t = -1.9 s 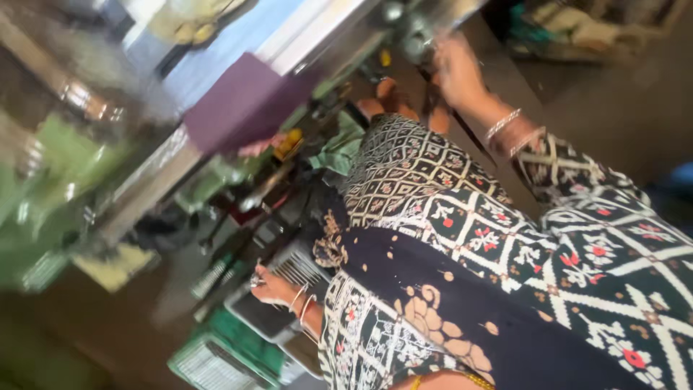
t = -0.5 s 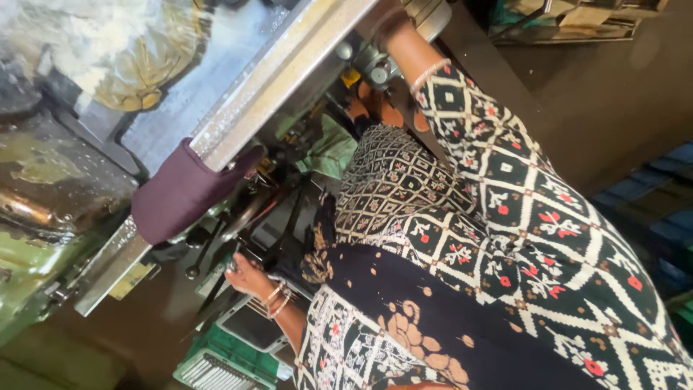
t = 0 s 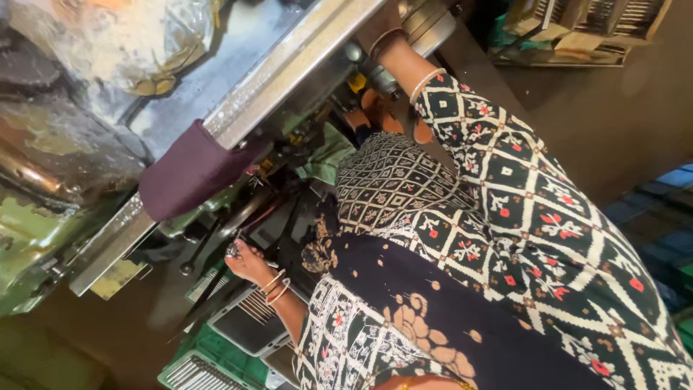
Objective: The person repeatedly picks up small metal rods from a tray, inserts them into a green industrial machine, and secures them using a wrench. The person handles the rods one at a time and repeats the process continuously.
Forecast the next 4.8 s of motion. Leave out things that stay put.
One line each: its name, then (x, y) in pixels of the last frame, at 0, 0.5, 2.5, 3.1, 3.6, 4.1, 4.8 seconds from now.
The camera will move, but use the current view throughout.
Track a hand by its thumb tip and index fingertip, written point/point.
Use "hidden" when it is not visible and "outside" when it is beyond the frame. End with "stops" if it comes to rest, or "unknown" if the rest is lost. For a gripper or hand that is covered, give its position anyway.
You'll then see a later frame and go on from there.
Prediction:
steel ring clamp with a pin: (232, 250) (238, 253) hidden (258, 61) (275, 81) (272, 155) (258, 198)
small metal wrench: hidden hidden hidden (271, 60) (301, 112) (332, 167) hidden
small metal rod: hidden hidden hidden hidden (311, 325) (256, 289) (287, 227)
left hand: (236, 239)/(238, 246) (242, 241)/(245, 248) (262, 194)/(261, 185) unknown

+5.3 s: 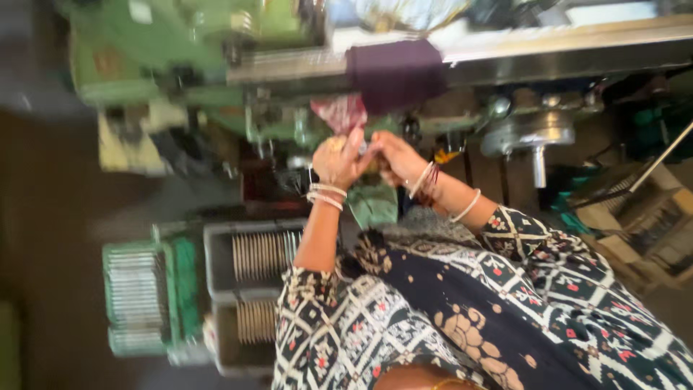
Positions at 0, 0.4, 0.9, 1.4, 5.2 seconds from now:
steel ring clamp with a pin: (364, 147) (389, 159) (392, 26) outside hidden
small metal rod: (362, 162) (355, 146) (396, 29) outside hidden
left hand: (382, 139)/(366, 130) (405, 141)/(387, 143) outside outside outside
right hand: (380, 135)/(379, 144) (395, 138)/(392, 165) outside unknown

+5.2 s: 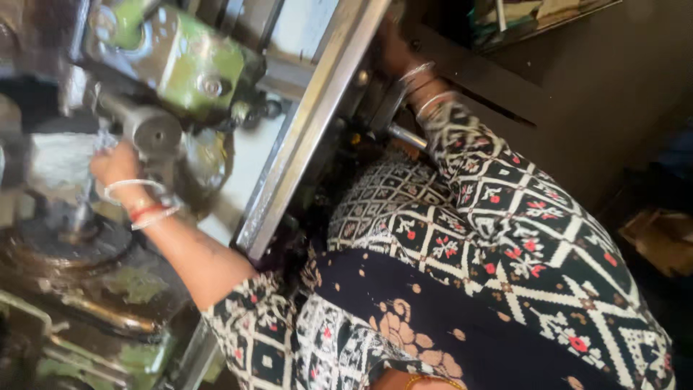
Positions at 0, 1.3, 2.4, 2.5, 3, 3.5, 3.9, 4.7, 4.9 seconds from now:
steel ring clamp with a pin: hidden (303, 282) (291, 141) (290, 140) (285, 211) (280, 288) (300, 305) (298, 317) (297, 318)
small metal wrench: hidden hidden hidden hidden hidden hidden hidden (354, 165) (347, 140)
small metal rod: hidden hidden hidden hidden (364, 340) (309, 297) (300, 328) (299, 318) (297, 319)
left hand: (128, 131)/(117, 144) (307, 274)/(294, 282) (394, 326)/(393, 330) (398, 323)/(394, 331) (338, 343)/(340, 334) (289, 296)/(274, 292) (304, 308)/(283, 319) (291, 298)/(300, 308) (285, 299)/(298, 311)
right hand: (371, 21)/outside (301, 268)/(308, 271) (295, 134)/(302, 134) (293, 133)/(300, 133) (296, 198)/(304, 201) (285, 268)/(294, 274) (292, 282)/(303, 284) (358, 158)/(362, 158) (354, 143)/(359, 145)

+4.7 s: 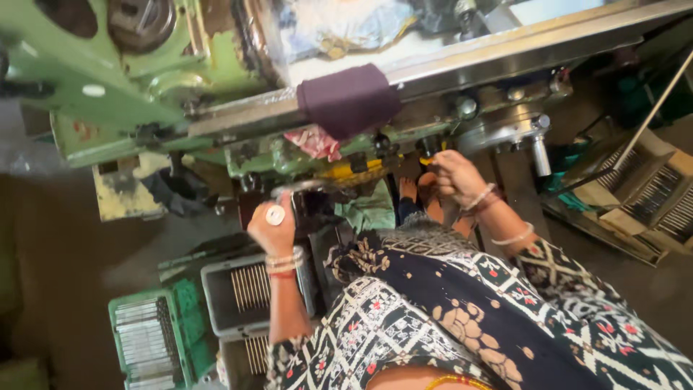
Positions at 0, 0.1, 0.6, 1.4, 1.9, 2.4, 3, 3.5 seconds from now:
steel ring clamp with a pin: (275, 214) (267, 218) (288, 177) (339, 93) (355, 66) outside outside outside
small metal wrench: (429, 161) (459, 129) (528, 32) outside outside hidden hidden hidden
small metal rod: (275, 216) (267, 219) (288, 177) (339, 94) (354, 68) outside outside hidden
left hand: (289, 193)/(284, 211) (277, 194)/(274, 215) (300, 149)/(291, 172) (354, 63)/(334, 84) (383, 28)/(344, 54) outside outside outside
right hand: (437, 160)/(440, 163) (461, 136)/(462, 142) (525, 24)/(520, 35) outside outside unknown

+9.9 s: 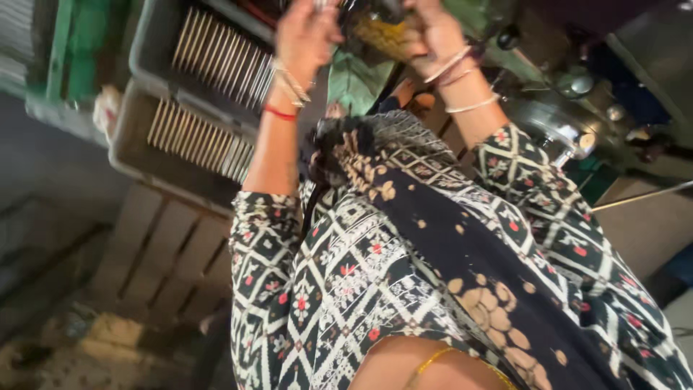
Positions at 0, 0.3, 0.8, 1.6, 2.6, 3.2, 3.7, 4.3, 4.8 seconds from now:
steel ring clamp with a pin: outside outside (378, 6) outside outside outside outside outside outside
small metal wrench: hidden hidden hidden (467, 81) (587, 78) outside hidden hidden hidden
small metal rod: (247, 96) (369, 25) (316, 16) outside outside outside outside outside outside
left hand: (320, 16)/(322, 7) outside (403, 15)/outside outside outside outside unknown
right hand: outside/(412, 5) outside outside/(379, 27) (473, 82)/(469, 84) (578, 79)/(570, 79) outside outside outside outside

